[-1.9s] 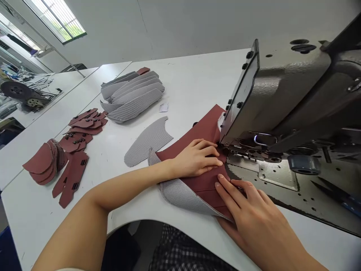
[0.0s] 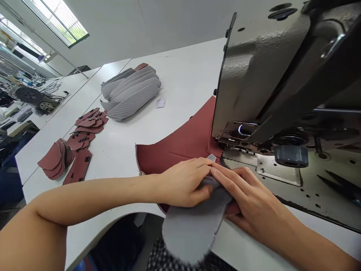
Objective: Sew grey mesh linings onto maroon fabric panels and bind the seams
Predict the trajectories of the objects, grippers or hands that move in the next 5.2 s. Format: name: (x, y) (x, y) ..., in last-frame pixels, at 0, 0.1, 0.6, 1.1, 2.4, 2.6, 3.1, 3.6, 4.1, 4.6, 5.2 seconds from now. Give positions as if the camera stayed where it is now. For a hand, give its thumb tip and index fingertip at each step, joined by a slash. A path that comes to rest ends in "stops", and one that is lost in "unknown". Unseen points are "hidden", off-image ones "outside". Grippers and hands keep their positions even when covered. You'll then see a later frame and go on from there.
large maroon fabric panel: (189, 151) (187, 150) (188, 146) (187, 142) (190, 134) (190, 133) (190, 132) (190, 131) (189, 132) (189, 132) (185, 141)
grey mesh lining piece with maroon backing: (195, 218) (197, 218) (199, 178) (200, 172) (205, 155) (205, 154) (206, 153) (206, 153) (204, 156) (204, 164) (207, 165)
left hand: (207, 184)/(215, 177) (201, 170)/(214, 173) (205, 170)/(215, 164) (205, 168)/(213, 165) (212, 156)/(220, 153) (211, 155)/(220, 151) (211, 149)/(222, 143) (210, 147)/(220, 145) (210, 151)/(218, 149) (222, 154)/(217, 157) (197, 180)/(212, 159)
right hand: (229, 197)/(212, 170) (236, 196)/(210, 172) (221, 194)/(215, 177) (217, 196)/(214, 177) (235, 174)/(218, 154) (235, 174)/(219, 153) (236, 173)/(222, 153) (238, 172)/(221, 155) (237, 174)/(220, 156) (235, 175)/(220, 161) (250, 199)/(229, 191)

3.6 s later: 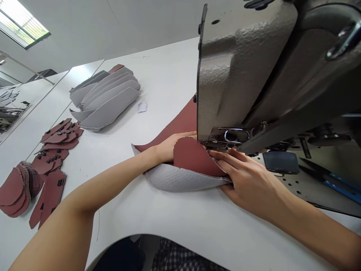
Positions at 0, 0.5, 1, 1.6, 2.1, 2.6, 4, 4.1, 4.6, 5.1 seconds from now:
large maroon fabric panel: (176, 135) (176, 137) (175, 138) (173, 149) (174, 148) (171, 139) (178, 109) (177, 109) (181, 108) (187, 95)
grey mesh lining piece with maroon backing: (195, 157) (193, 160) (195, 171) (198, 171) (194, 165) (192, 160) (187, 143) (187, 142) (185, 145) (187, 129)
left hand: (198, 151)/(208, 147) (199, 154)/(206, 151) (211, 158)/(206, 161) (190, 190)/(202, 163) (206, 195)/(215, 170) (200, 182)/(212, 170) unknown
right hand: (228, 173)/(210, 157) (227, 175)/(209, 159) (225, 176)/(209, 163) (243, 200)/(222, 196) (212, 235)/(196, 209) (206, 230)/(193, 199) (163, 207)/(172, 176) (167, 223)/(168, 195) (229, 174)/(211, 169) (227, 163)/(212, 153)

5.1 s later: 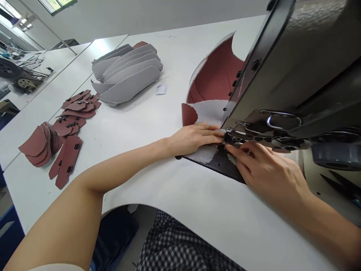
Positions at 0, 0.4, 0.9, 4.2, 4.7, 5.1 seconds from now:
large maroon fabric panel: (215, 79) (216, 75) (216, 73) (190, 117) stops
grey mesh lining piece with maroon backing: (206, 117) (207, 113) (202, 114) (184, 169) stops
white binding tape with blue stripes: hidden hidden hidden hidden outside (255, 268)

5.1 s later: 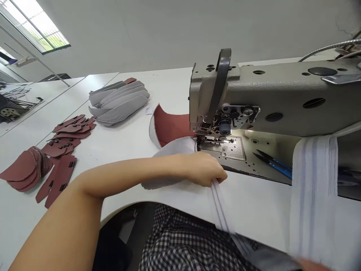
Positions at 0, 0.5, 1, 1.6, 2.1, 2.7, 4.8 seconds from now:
large maroon fabric panel: (172, 126) (172, 126) (172, 126) (172, 126) (172, 125) (173, 122) (176, 116)
white binding tape with blue stripes: (223, 215) (220, 194) (200, 185) (202, 188) (201, 186) (200, 187) (209, 193)
left hand: (208, 178)/(213, 184) (198, 179)/(199, 152) (179, 153)/(192, 148) (181, 161)/(194, 160) (185, 165)/(194, 164) (188, 171)/(194, 168) (202, 173)/(210, 171)

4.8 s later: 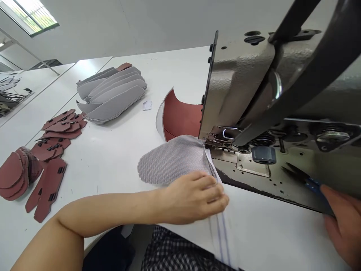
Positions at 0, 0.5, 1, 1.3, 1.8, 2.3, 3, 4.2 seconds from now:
white binding tape with blue stripes: (221, 222) (233, 227) (232, 224) (223, 225) outside stops
blue-handled thread snips: hidden hidden (226, 170) (225, 171) (281, 171) stops
left hand: (213, 196)/(223, 192) (229, 201)/(227, 203) (232, 203)/(235, 204) (225, 202)/(233, 211) (197, 177)/(198, 176) (198, 162)/(205, 158) (200, 171)/(203, 167) (198, 176)/(209, 173)

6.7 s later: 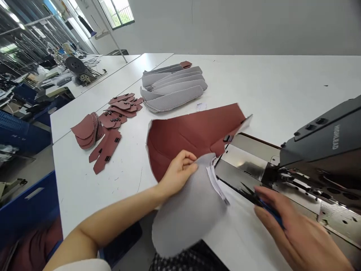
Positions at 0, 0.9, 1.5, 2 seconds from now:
large maroon fabric panel: (192, 135) (208, 152) (208, 153) (207, 155)
grey mesh lining piece with maroon backing: (189, 207) (175, 235) (182, 234) (184, 238)
blue-handled thread snips: hidden (246, 185) (236, 189) (256, 207)
left hand: (199, 163)/(195, 160) (204, 187)/(211, 178) (212, 190)/(216, 187) (212, 195)/(213, 189)

